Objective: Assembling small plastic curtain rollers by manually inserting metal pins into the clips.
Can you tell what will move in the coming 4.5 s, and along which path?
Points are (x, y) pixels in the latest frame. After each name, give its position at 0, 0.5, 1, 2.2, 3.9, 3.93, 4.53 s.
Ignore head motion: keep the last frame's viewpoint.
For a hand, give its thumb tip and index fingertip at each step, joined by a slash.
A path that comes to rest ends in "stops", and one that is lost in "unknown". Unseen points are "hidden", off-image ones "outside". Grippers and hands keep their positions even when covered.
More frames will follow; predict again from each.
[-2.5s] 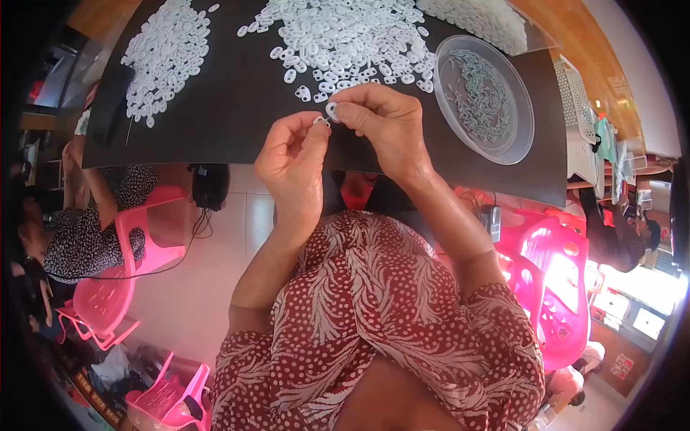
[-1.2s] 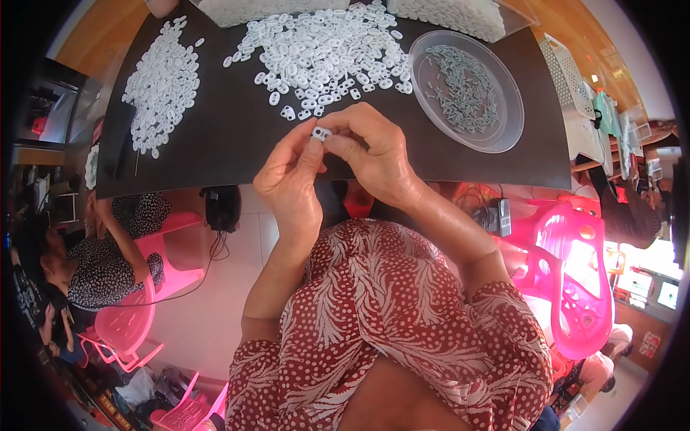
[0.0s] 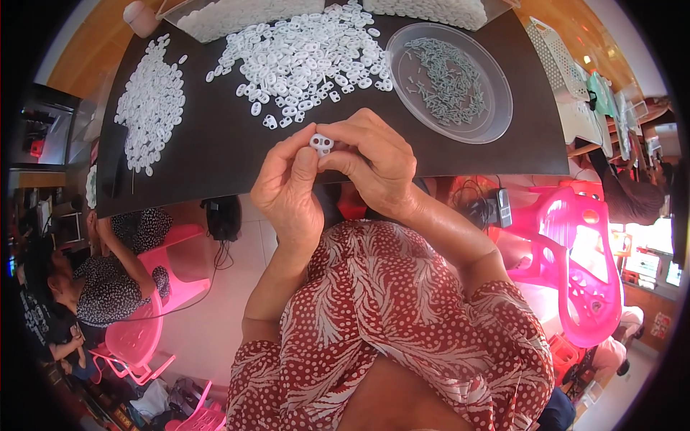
white oval two-hole plastic shell: (321, 141) (317, 148) (313, 157) (414, 0) hidden hidden hidden
small white plastic insert: (322, 152) (318, 157) (315, 165) hidden hidden hidden hidden
small white plastic insert: hidden hidden hidden hidden (269, 147) (269, 147) (285, 150)
left hand: (307, 149)/(309, 131) (297, 158)/(303, 141) (299, 167)/(301, 151) (266, 134)/(269, 120) (275, 149)/(272, 141) (272, 148)/(272, 141) (279, 145)/(281, 141)
right hand: (324, 160)/(326, 130) (316, 165)/(320, 133) (312, 171)/(318, 145) (420, 6)/outside (298, 112)/(298, 110) (302, 106)/(302, 104) (420, 91)/(422, 88)

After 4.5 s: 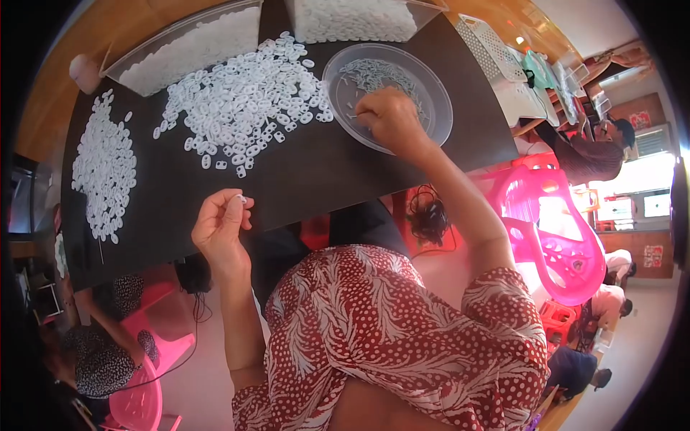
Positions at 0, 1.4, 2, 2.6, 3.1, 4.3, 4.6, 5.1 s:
small white plastic insert: (241, 199) (246, 194) (271, 149) (249, 147) hidden (257, 183) (256, 185) (247, 190)
small metal spring pin: hidden hidden (278, 147) (274, 156) hidden (264, 183) (261, 183) (256, 190)
left hand: (235, 195)/(236, 191) (240, 193)/(242, 189) (266, 152)/(264, 149) (250, 152)/(245, 150) (253, 150)/(252, 145) (259, 184)/(256, 179) (253, 188)/(252, 185) (245, 191)/(245, 187)
right hand: (361, 114)/(362, 111) (359, 109)/(355, 103) (289, 147)/(286, 138) (280, 156)/(278, 142) (292, 155)/(292, 142) (271, 182)/(267, 168) (268, 184)/(264, 171) (264, 190)/(259, 178)

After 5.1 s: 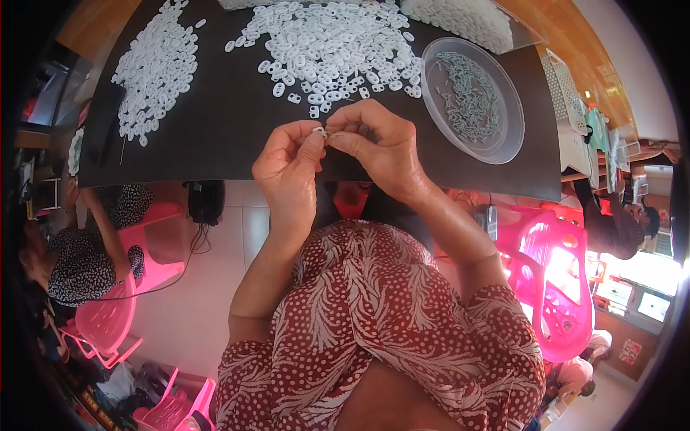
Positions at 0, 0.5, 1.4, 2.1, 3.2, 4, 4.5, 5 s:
small white plastic insert: (319, 131) (317, 140) (256, 139) (302, 131) (311, 136) (316, 142) stops
white oval two-hole plastic shell: (278, 89) (278, 89) (278, 94) (317, 114) (317, 126) (319, 134) stops
small metal spring pin: (327, 135) (322, 139) (264, 134) (309, 125) hidden hidden hidden hidden
left hand: (317, 131)/(317, 127) (318, 142)/(318, 137) (253, 139)/(253, 133) (298, 132)/(297, 119) (310, 137)/(307, 126) (317, 143)/(310, 124) (321, 143)/(316, 124) (310, 139)/(311, 124)
right hand: (336, 138)/(335, 124) (328, 140)/(332, 138) (289, 93)/(282, 86) (328, 114)/(319, 107) (327, 129)/(321, 117) (331, 138)/(326, 128) (336, 140)/(328, 131) (329, 152)/(322, 126)

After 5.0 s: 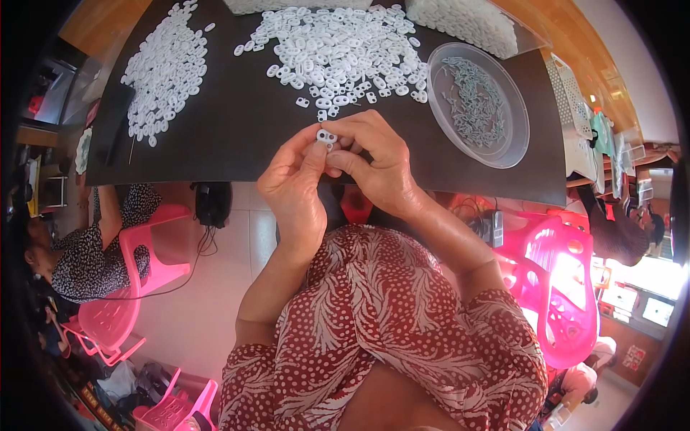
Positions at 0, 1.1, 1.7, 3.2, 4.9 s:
small white plastic insert: (327, 145) (331, 150) (329, 157) (323, 155) (322, 161)
white oval two-hole plastic shell: (327, 137) (328, 139) (326, 146) (321, 145) (320, 152)
left hand: (318, 142)/(319, 128) (318, 149)/(319, 130) (314, 156)/(314, 135) unknown
right hand: (336, 156)/(330, 130) (336, 157)/(339, 124) (335, 162)/(334, 134) (335, 148)/(332, 135) (328, 168)/(328, 138)

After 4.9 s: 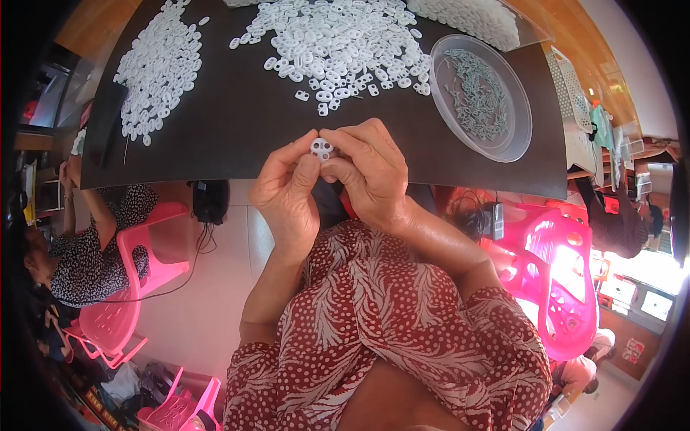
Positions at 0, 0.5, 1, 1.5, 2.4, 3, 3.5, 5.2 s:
small white plastic insert: (323, 156) (327, 160) (324, 165) (325, 171) hidden hidden hidden hidden
white oval two-hole plastic shell: (321, 147) (323, 152) (320, 156) (324, 163) (396, 87) hidden hidden hidden
left hand: (313, 156)/(311, 135) (316, 162)/(313, 143) (309, 164)/(307, 145) (310, 174)/(311, 156) (297, 119)/(302, 104) (301, 103)/(300, 98) (303, 102)/(299, 94) (391, 119)/(392, 109)
right hand: (329, 163)/(330, 132) (330, 165)/(332, 137) (325, 172)/(328, 143) (322, 174)/(331, 151) (405, 91)/(408, 78) outside (489, 36)/(489, 29) (435, 106)/(433, 97)

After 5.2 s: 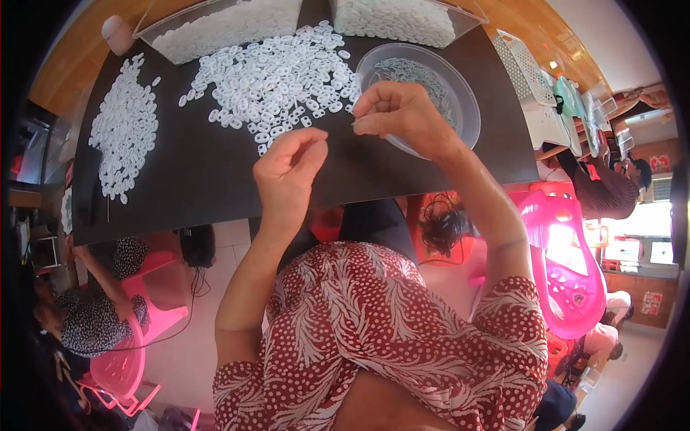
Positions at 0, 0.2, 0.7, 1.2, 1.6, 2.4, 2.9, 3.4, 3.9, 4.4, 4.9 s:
small metal spring pin: (353, 125) (327, 146) (301, 158) (294, 145) (289, 149) (289, 151) (288, 146) (303, 136) (284, 156) (277, 165) (277, 167)
left hand: (322, 147)/(322, 137) (320, 149)/(318, 140) (296, 158)/(296, 160) (290, 146)/(291, 152) (284, 143)/(286, 151) (286, 151)/(284, 150) (285, 151)/(279, 151) (275, 141)/(273, 139) (270, 157)/(269, 147) (269, 165)/(271, 162) (273, 167)/(274, 168)
right hand: (362, 124)/(360, 116) (332, 146)/(330, 138) (308, 160)/(306, 148) (301, 149)/(298, 130) (295, 153)/(294, 138) (296, 151)/(294, 152) (296, 137)/(295, 141) (310, 137)/(311, 136) (294, 155)/(294, 153) (286, 165)/(285, 161) (283, 169)/(284, 169)

